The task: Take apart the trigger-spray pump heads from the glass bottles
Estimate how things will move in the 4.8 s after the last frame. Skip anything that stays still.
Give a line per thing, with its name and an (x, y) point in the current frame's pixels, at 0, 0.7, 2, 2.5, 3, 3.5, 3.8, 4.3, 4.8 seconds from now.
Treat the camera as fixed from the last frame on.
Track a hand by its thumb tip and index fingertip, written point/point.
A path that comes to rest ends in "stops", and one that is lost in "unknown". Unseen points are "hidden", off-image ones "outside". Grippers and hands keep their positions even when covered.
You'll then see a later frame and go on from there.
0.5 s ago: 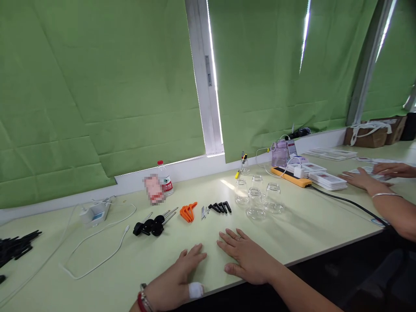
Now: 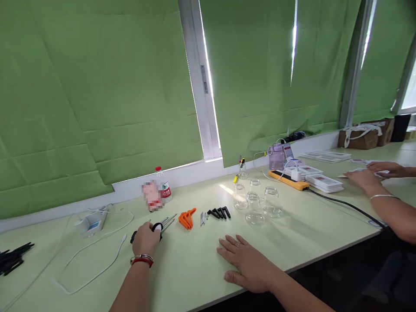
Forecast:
black pump head with metal stem: (158, 228) (161, 228) (182, 216) (185, 224) (185, 226) (186, 226) (188, 226) (190, 227) (192, 230)
orange trigger lever: (188, 219) (187, 219) (216, 205) (211, 213) (209, 214) (209, 218) (207, 220) (205, 222) (204, 224)
left hand: (158, 227)/(155, 227) (162, 232)/(159, 236) (187, 220)/(186, 213) (192, 227)/(187, 220) (192, 229)/(188, 222) (194, 229)/(189, 223) (195, 229)/(190, 220) (197, 232)/(195, 220) (201, 235)/(198, 223)
right hand: (227, 280)/(217, 250) (195, 226)/(190, 222) (220, 211)/(219, 209) (214, 218)/(213, 219) (214, 217)/(213, 220) (213, 221)/(211, 223) (212, 222)/(209, 225) (211, 226)/(209, 227) (210, 230)/(207, 230)

